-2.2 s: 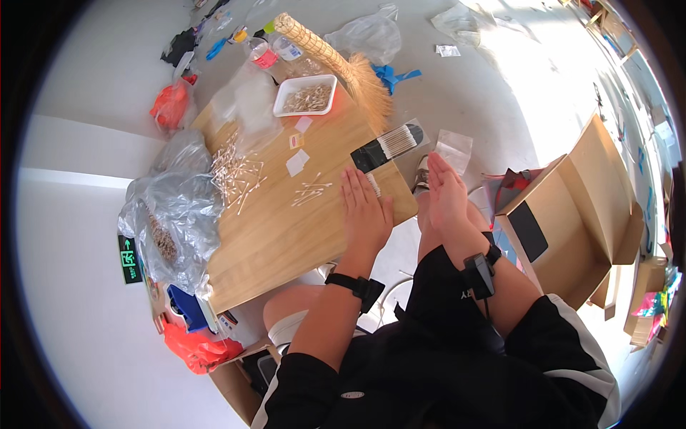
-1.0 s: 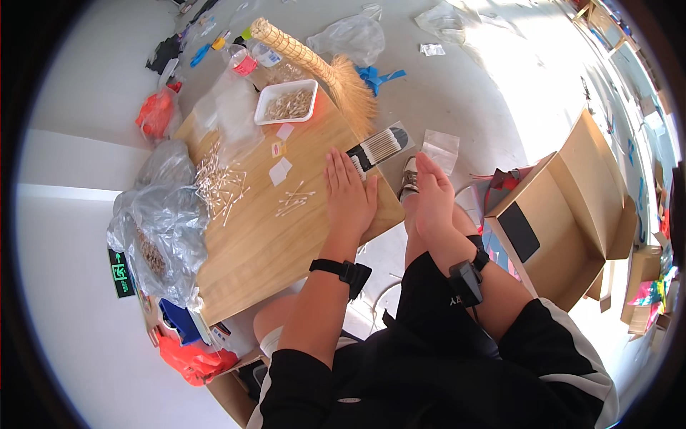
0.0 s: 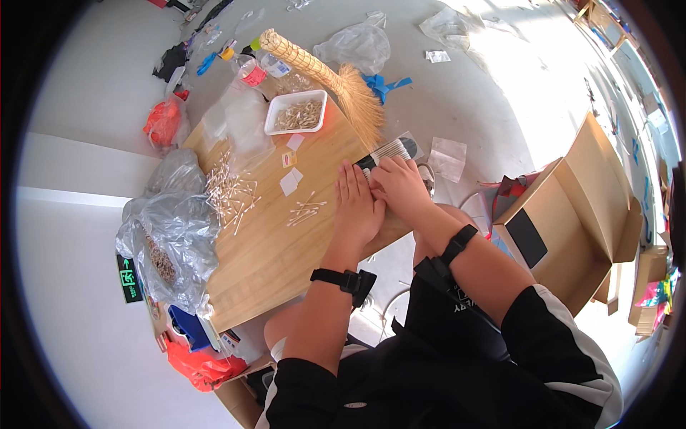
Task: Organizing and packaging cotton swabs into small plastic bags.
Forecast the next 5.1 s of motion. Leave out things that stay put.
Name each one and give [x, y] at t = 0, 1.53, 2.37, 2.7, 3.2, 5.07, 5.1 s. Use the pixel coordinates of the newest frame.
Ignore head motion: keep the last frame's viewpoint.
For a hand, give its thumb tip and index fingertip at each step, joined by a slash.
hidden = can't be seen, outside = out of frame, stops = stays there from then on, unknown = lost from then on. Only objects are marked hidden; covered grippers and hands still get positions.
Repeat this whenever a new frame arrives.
right hand: [373, 192]/[376, 188] [388, 193]/[372, 172] [393, 195]/[381, 178] [377, 159]/[363, 145] [363, 160]/[354, 146] [393, 195]/[382, 170] [398, 189]/[387, 166]

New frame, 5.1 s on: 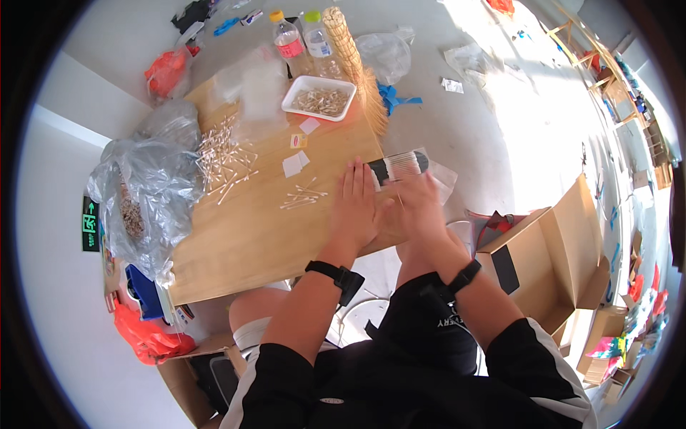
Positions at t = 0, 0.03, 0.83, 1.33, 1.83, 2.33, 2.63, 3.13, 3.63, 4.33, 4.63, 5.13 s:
row of wooden cotton swabs: [371, 179] [372, 180] [373, 174] [373, 174] [374, 174] [384, 171] [392, 168] stops
small clear plastic bag of swabs: [407, 164] [407, 164] [399, 167] stops
left hand: [389, 201]/[364, 166] [389, 202]/[365, 166] [392, 193]/[368, 158] [397, 189]/[376, 155] [345, 165]/[356, 145] [356, 160]/[370, 142] [358, 160]/[377, 140] [348, 167]/[366, 145] [353, 160]/[372, 140] unknown
right hand: [392, 203]/[388, 177] [398, 199]/[393, 175] [406, 150]/[402, 144] [405, 154]/[398, 149] [413, 151]/[404, 145] [414, 152]/[407, 149] [412, 152]/[404, 147] [414, 152]/[400, 142] [409, 151]/[399, 144] [418, 160]/[408, 151] [414, 157]/[403, 149] [412, 152]/[403, 146]

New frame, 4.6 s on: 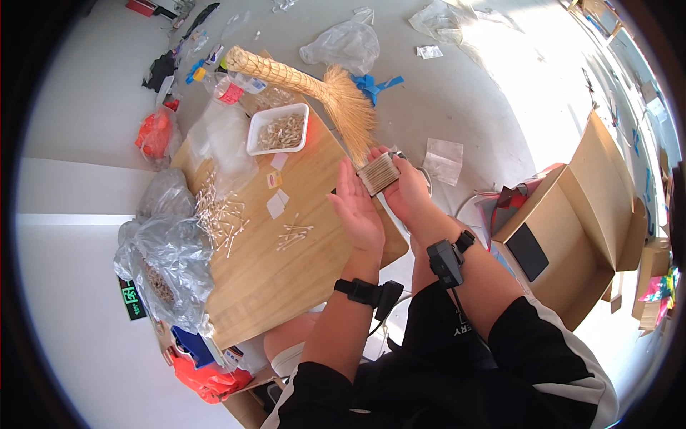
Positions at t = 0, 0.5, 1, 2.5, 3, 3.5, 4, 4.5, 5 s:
left hand: [325, 194]/[344, 160] [305, 200]/[324, 164] [300, 242]/[279, 225] [279, 244]/[274, 234] [284, 246]/[272, 231] [305, 241]/[285, 219] [309, 247]/[298, 222] [292, 250]/[281, 236] [300, 252]/[287, 236]
right hand: [396, 154]/[383, 148] [392, 150]/[382, 144] [340, 219]/[333, 217] [347, 217]/[327, 200] [347, 217]/[328, 200] [337, 228]/[315, 199] [327, 234]/[306, 214] [325, 228]/[318, 218] [326, 239]/[318, 228]

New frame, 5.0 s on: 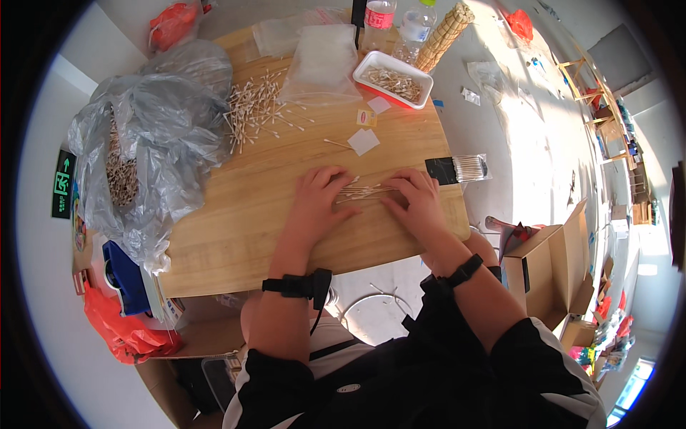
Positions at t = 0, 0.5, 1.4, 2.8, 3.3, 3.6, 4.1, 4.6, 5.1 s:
small bunch of cotton swabs: [362, 192] [366, 195] [368, 191] [360, 187] [359, 187] [360, 191] [365, 181] [362, 195] [357, 211]
left hand: [351, 203]/[349, 180] [362, 205]/[364, 185] [359, 192]/[362, 180] [315, 177]/[341, 156] [353, 198]/[351, 168] [352, 206]/[360, 181] [377, 197]/[356, 162] [383, 223]/[361, 187] [371, 239]/[356, 204]
right hand: [386, 202]/[386, 188] [383, 196]/[382, 184] [395, 195]/[390, 167] [395, 175]/[379, 158] [378, 202]/[379, 175] [376, 202]/[376, 175] [420, 206]/[413, 201] [403, 216]/[408, 217] [397, 216]/[402, 216]

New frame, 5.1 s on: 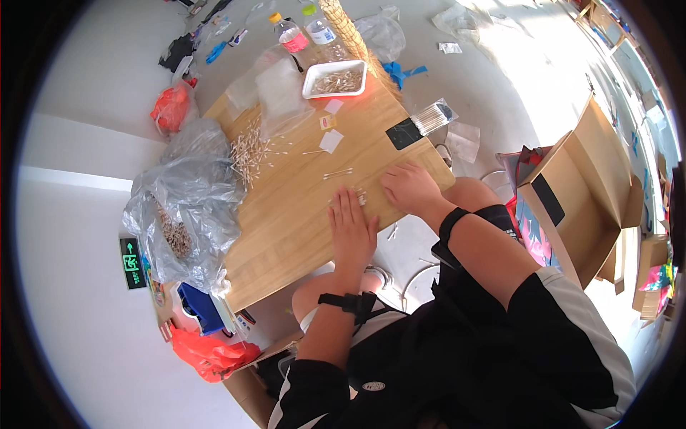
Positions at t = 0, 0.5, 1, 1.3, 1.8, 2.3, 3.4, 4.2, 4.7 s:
small bunch of cotton swabs: [350, 197] [343, 174] [343, 181] [343, 180] [343, 185] [347, 184] stops
left hand: [375, 217]/[349, 192] [357, 185]/[333, 158] [344, 193]/[335, 169] [352, 197]/[331, 172] [364, 214]/[337, 187] [361, 205]/[339, 178] [346, 197]/[334, 176] [336, 187]/[334, 171] [339, 189]/[336, 182]

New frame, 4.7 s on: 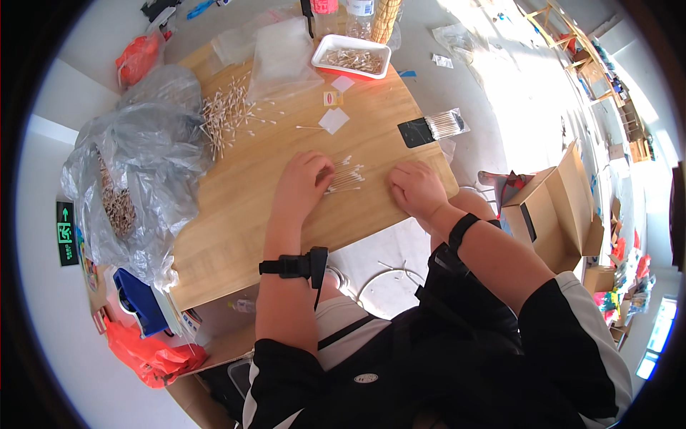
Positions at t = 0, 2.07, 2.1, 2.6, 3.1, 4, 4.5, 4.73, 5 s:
left hand: [330, 177]/[329, 168] [346, 194]/[341, 161] [346, 194]/[341, 161] [356, 196]/[335, 158] [313, 176]/[319, 144] [283, 173]/[306, 143] [302, 172]/[317, 139] unknown
right hand: [394, 186]/[398, 185] [391, 177]/[390, 178] [391, 174]/[389, 176] [382, 145]/[362, 137] [359, 153]/[346, 137] [376, 166]/[359, 138] [378, 147]/[364, 128] [371, 150]/[356, 133] unknown

